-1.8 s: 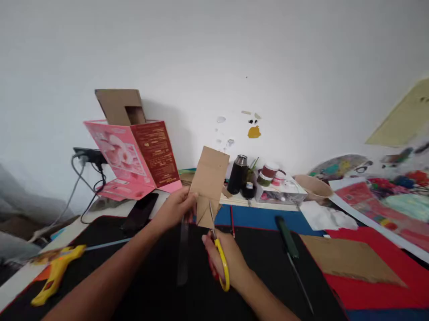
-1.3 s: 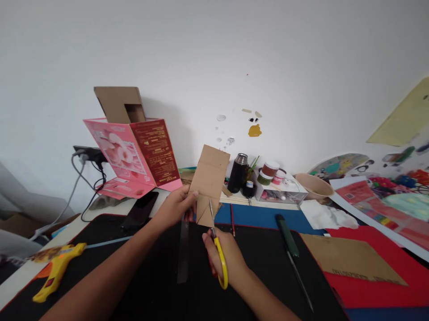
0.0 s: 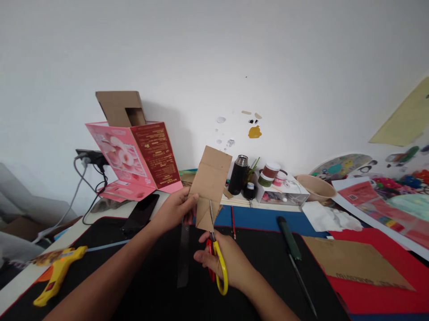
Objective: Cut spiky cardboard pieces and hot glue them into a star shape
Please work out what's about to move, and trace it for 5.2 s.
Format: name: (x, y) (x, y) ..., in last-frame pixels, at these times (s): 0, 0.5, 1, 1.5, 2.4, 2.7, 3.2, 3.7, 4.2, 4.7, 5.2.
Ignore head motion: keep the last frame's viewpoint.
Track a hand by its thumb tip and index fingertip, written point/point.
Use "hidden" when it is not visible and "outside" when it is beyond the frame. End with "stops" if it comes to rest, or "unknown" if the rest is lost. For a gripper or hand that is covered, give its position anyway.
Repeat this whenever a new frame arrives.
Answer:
right hand: (191, 256)/(200, 243) (193, 252)/(199, 244) (191, 254)/(199, 243) (189, 255)/(198, 242) (189, 258)/(196, 242) (186, 277)/(194, 239) (190, 256)/(194, 242) (191, 253)/(195, 246) (191, 247)/(201, 252) (196, 239)/(200, 250) (197, 236)/(201, 247)

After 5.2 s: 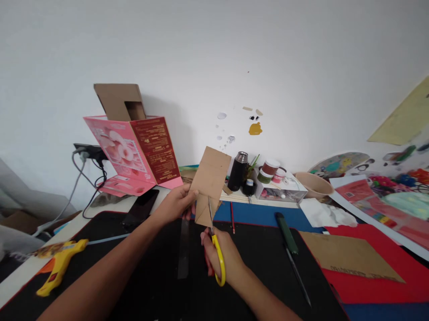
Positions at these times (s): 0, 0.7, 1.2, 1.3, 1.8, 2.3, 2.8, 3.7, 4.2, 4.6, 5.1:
spiky-cut brown cardboard piece: (210, 185) (210, 184) (210, 184) (210, 183) (208, 180) (171, 152) (178, 158) (163, 148) (179, 158) (196, 173) (220, 201)
scissors with yellow and red handles: (214, 238) (214, 237) (214, 238) (214, 237) (213, 235) (213, 236) (210, 237) (197, 242) (201, 236) (223, 219) (235, 218)
left hand: (203, 192)/(195, 199) (203, 191)/(196, 199) (202, 191)/(195, 198) (202, 191)/(195, 199) (202, 190)/(195, 198) (166, 164)/(164, 177) (176, 168)/(173, 180) (160, 161)/(159, 175) (173, 168)/(172, 181) (190, 179)/(185, 191) (211, 202)/(201, 212)
right hand: (197, 231)/(200, 241) (198, 232)/(199, 241) (199, 233)/(199, 241) (199, 233)/(199, 241) (197, 231)/(198, 238) (194, 236)/(198, 239) (190, 245)/(194, 235) (184, 254)/(194, 244) (189, 244)/(197, 235) (209, 216)/(212, 221) (223, 205)/(225, 221)

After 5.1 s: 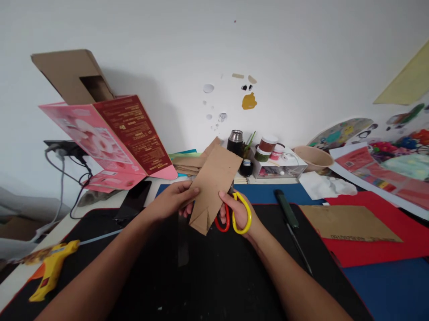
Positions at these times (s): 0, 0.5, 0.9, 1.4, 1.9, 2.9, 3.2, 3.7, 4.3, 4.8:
spiky-cut brown cardboard piece: (214, 185) (234, 173) (234, 173) (234, 174) (228, 177) (228, 177) (229, 177) (230, 174) (234, 172) (245, 169)
scissors with yellow and red handles: (232, 202) (242, 195) (242, 196) (241, 196) (235, 201) (233, 202) (233, 203) (232, 205) (238, 201) (246, 196)
small triangular cardboard scrap: hidden hidden hidden hidden hidden hidden hidden (204, 204) (199, 191) hidden
left hand: (204, 189)/(194, 200) (211, 193)/(208, 195) (216, 196)/(212, 201) (215, 199)/(211, 200) (215, 198)/(210, 203) (215, 198)/(213, 202) (216, 199)/(213, 205) (214, 199)/(211, 206) (206, 190)/(206, 191) (201, 189)/(197, 191)
right hand: (218, 190)/(221, 205) (237, 178)/(234, 199) (235, 179)/(234, 197) (233, 181)/(233, 199) (229, 183)/(228, 201) (229, 184)/(226, 204) (228, 184)/(225, 203) (227, 186)/(225, 202) (235, 181)/(232, 206) (245, 176)/(241, 198)

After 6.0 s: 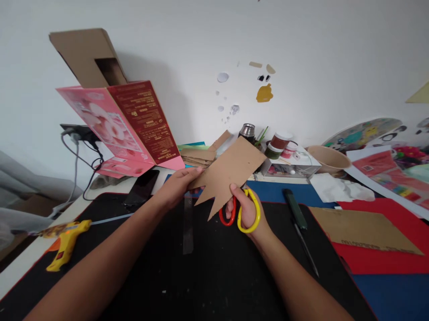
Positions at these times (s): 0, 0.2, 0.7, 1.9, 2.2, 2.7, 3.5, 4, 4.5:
spiky-cut brown cardboard piece: (229, 173) (223, 178) (201, 157) (197, 157) (202, 158) (197, 156) (156, 167) stops
scissors with yellow and red handles: (239, 199) (236, 202) (233, 196) (237, 194) (236, 194) (232, 198) (218, 212) (201, 233) (198, 235)
left hand: (205, 168)/(208, 177) (212, 177)/(209, 186) (199, 162)/(197, 169) (197, 162)/(195, 168) (201, 166)/(201, 168) (194, 167)/(196, 163) (179, 160)/(176, 165) (176, 158)/(175, 166) (177, 156)/(177, 170)
right hand: (230, 182)/(231, 205) (224, 185)/(228, 203) (222, 187)/(216, 195) (227, 183)/(222, 189) (225, 184)/(221, 191) (216, 192)/(218, 197) (205, 209)/(200, 211) (187, 251)/(180, 237) (181, 242)/(181, 245)

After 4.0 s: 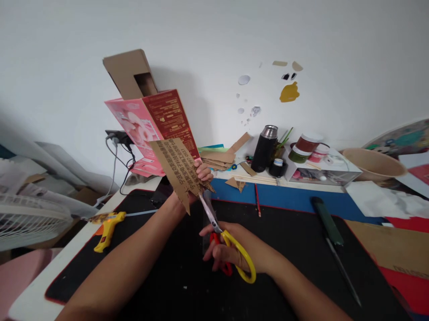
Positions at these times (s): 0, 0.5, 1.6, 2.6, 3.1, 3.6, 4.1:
left hand: (198, 159)/(196, 167) (198, 158)/(198, 171) (204, 162)/(202, 176) stops
right hand: (209, 251)/(200, 237) (203, 241)/(201, 244) (203, 235)/(200, 242) (205, 231)/(200, 240) stops

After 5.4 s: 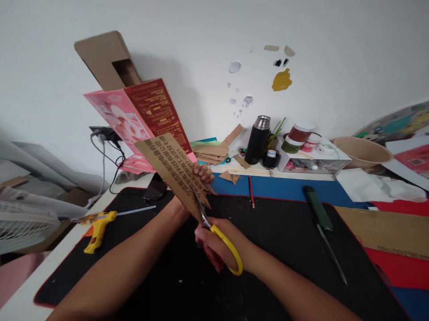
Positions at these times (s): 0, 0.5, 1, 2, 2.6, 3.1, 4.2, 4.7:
spiky-cut brown cardboard piece: (174, 167) (172, 166) (174, 166) (173, 166) (150, 160) (164, 166) (174, 170) (174, 173)
left hand: (195, 161)/(193, 175) (195, 161)/(191, 174) (194, 160)/(190, 173) (194, 157)/(190, 173) (175, 151)/(170, 160) (188, 153)/(183, 167) (195, 160)/(192, 174) (197, 162)/(192, 177)

